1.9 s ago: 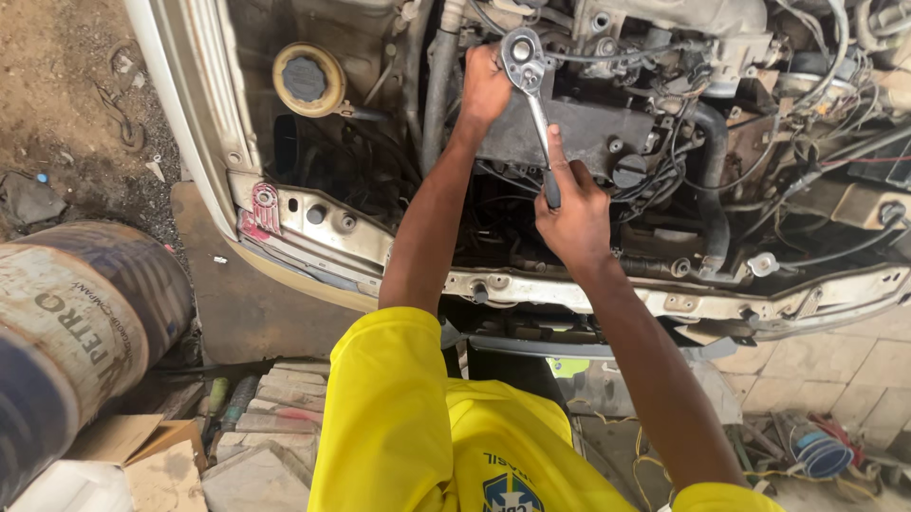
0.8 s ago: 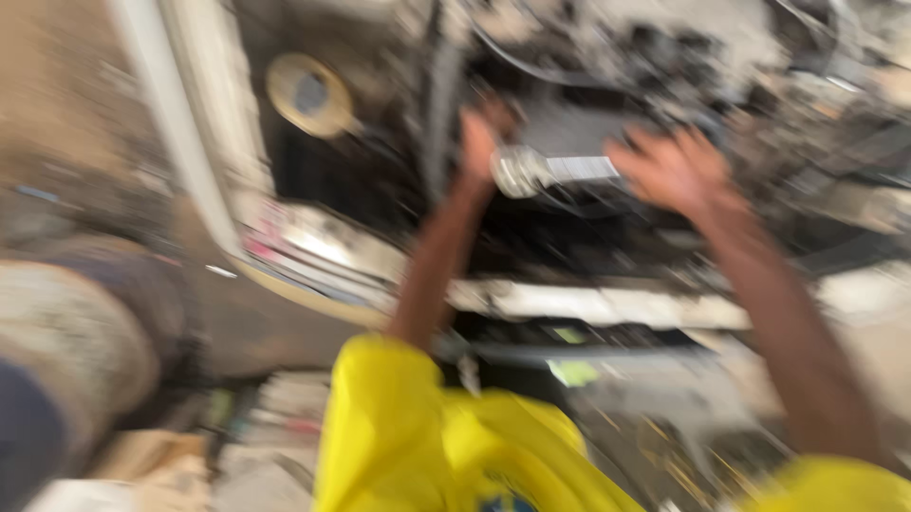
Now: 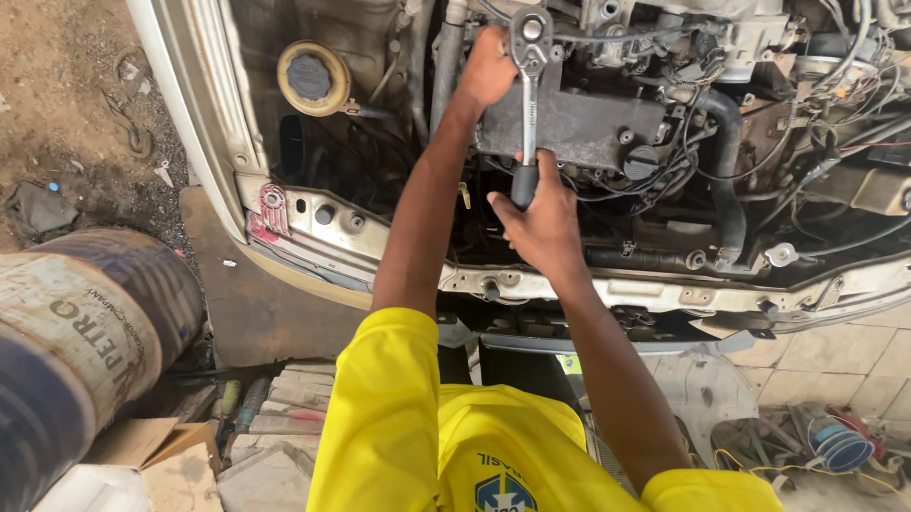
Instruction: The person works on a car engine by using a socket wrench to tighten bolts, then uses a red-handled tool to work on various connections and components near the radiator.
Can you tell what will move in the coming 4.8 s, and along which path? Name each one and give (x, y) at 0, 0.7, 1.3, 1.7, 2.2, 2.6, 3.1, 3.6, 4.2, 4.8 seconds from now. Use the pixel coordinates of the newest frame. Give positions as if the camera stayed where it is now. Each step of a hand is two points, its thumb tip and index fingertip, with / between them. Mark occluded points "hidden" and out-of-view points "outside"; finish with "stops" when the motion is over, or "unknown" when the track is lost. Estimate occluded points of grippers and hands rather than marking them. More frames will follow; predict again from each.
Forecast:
chrome ratchet wrench with extension and dark grip: (530, 111) (561, 104) (568, 98) (577, 91) (582, 48) (525, 98) (554, 101) (571, 111) (536, 119) (569, 101)
left hand: (530, 53)/(528, 54) (534, 55)/(523, 52) (537, 54)/(521, 58) (540, 48)/(524, 50) (527, 47)/(518, 39) (523, 47)/(522, 40) (535, 52)/(524, 53) (526, 65)/(522, 60) (532, 55)/(520, 59) (534, 52)/(531, 45)
right hand: (497, 196)/(524, 163) (559, 174)/(580, 161) (579, 180)/(591, 151) (597, 161)/(607, 137) (643, 109)/(644, 51) (493, 177)/(523, 160) (560, 180)/(573, 156) (629, 156)/(625, 112) (515, 195)/(539, 173) (577, 178)/(592, 152)

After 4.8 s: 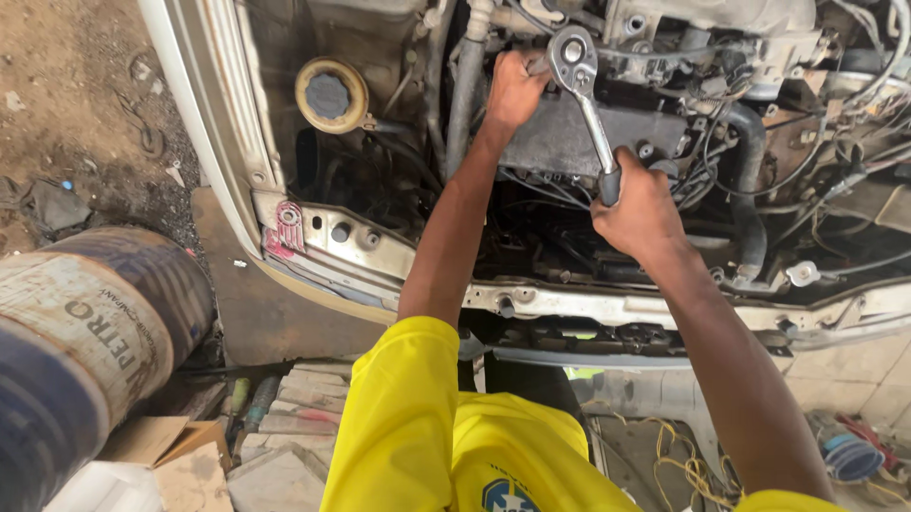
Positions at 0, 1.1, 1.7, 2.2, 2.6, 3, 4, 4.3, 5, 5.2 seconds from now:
chrome ratchet wrench with extension and dark grip: (592, 118) (597, 113) (533, 134) (563, 128) (577, 122) (583, 120) (588, 111) (590, 122) (549, 96) (546, 84)
left hand: (556, 66)/(553, 58) (542, 67)/(544, 51) (542, 66)/(539, 60) (529, 67)/(532, 54) (530, 71)/(521, 73) (532, 69)/(527, 65) (536, 85)/(532, 80) (534, 79)/(522, 82) (499, 111)/(478, 79) (511, 204)/(506, 186)
right hand: (600, 199)/(616, 172) (630, 178)/(632, 138) (495, 207)/(514, 201) (564, 203)/(578, 183) (593, 192)/(602, 175) (596, 191)/(609, 171) (660, 157)/(646, 104) (652, 160)/(649, 130) (608, 162)/(603, 118) (603, 150)/(598, 107)

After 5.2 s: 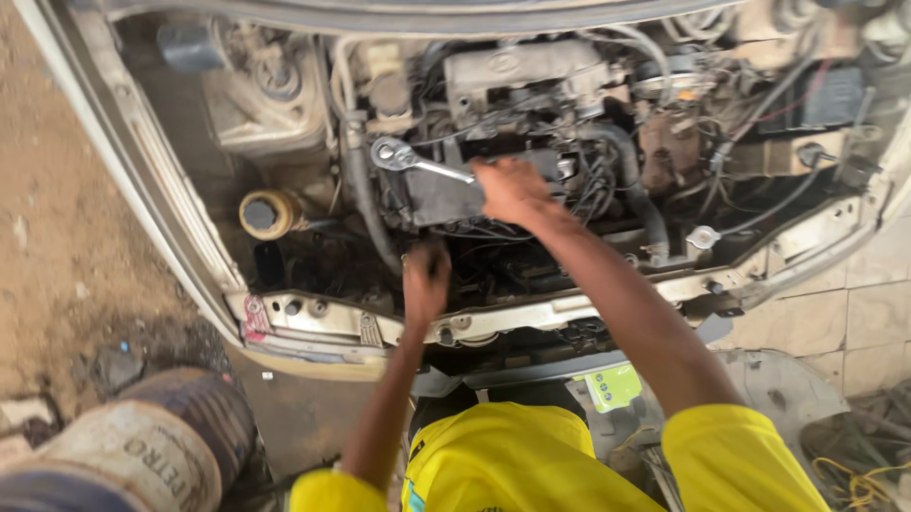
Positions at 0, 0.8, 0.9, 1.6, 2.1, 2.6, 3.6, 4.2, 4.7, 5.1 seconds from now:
chrome ratchet wrench with extension and dark grip: (434, 168) (405, 161) (402, 155) (391, 116) (411, 101) (429, 155) (581, 318) (613, 295) stops
left hand: (446, 260)/(438, 247) (489, 335)/(471, 301) (488, 328)/(472, 292) (496, 309)/(486, 265) (483, 309)/(475, 265) (478, 320)/(469, 277) (475, 290)/(465, 260) (500, 307)/(492, 290) (512, 298)/(505, 281) (513, 299)/(505, 283)
right hand: (492, 201)/(480, 172) (440, 216)/(445, 184) (430, 217)/(442, 180) (386, 186)/(418, 158) (441, 167)/(444, 142) (471, 149)/(471, 148) (574, 410)/(591, 405) (606, 375)/(611, 372) (611, 366)/(613, 365) (608, 364)/(609, 362)

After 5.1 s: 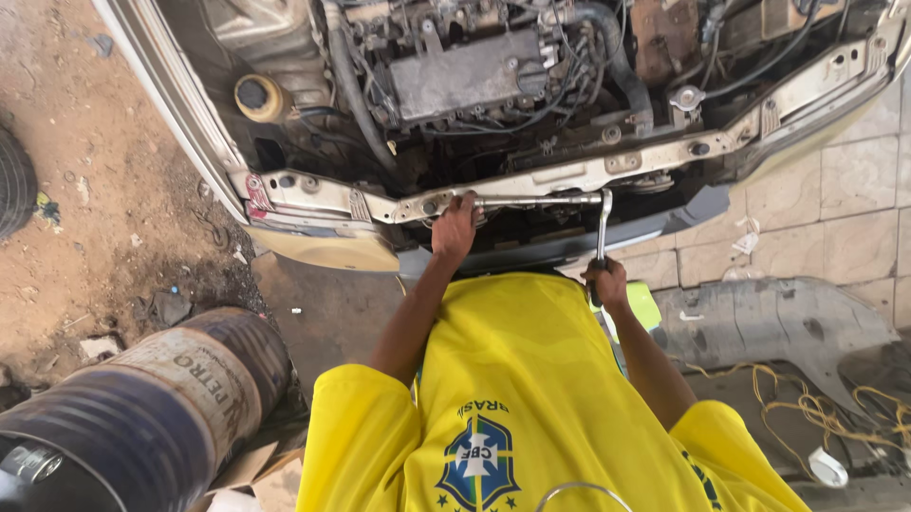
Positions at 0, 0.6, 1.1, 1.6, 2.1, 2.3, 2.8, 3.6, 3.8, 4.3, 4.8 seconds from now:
chrome ratchet wrench with extension and dark grip: (592, 202) (590, 197) (586, 192) (590, 189) (588, 191) (574, 192) (575, 184) stops
left hand: (479, 206)/(470, 192) (478, 222)/(467, 208) (474, 224)/(462, 199) (478, 207)/(468, 181) (495, 211)/(473, 168) (494, 211)/(473, 167) (497, 213)/(474, 169) (498, 210)/(476, 166) (502, 215)/(478, 172) (502, 221)/(480, 179) (503, 227)/(480, 182)
right hand: (586, 272)/(588, 270) (587, 252)/(593, 251) (582, 243)/(595, 243) (596, 244)/(607, 236) (617, 212)/(622, 200) (591, 179)/(594, 171) outside outside outside outside (529, 113)/(529, 107)

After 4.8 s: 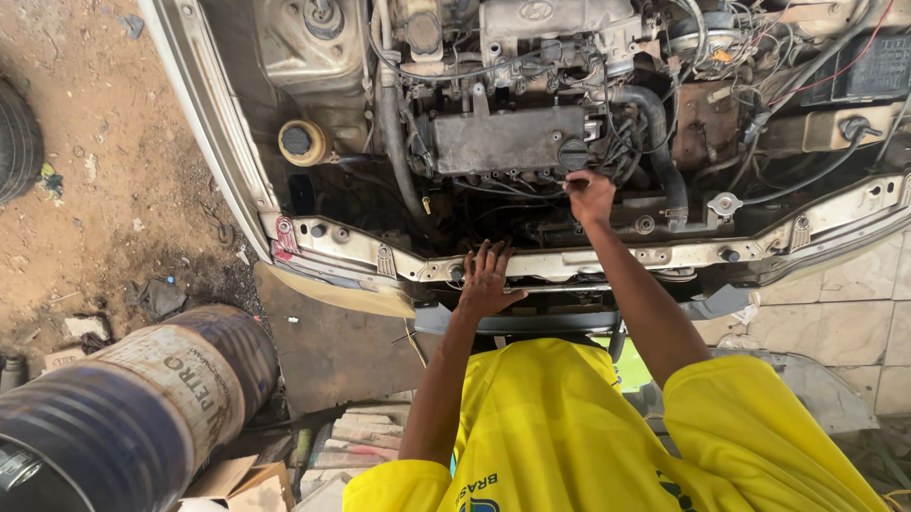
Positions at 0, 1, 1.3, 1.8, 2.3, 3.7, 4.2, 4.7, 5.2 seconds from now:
right hand: (568, 182)/(568, 177) (524, 179)/(526, 176) (530, 180)/(531, 176) (522, 177)/(526, 177) (518, 173)/(529, 175) (514, 34)/(508, 36) unknown

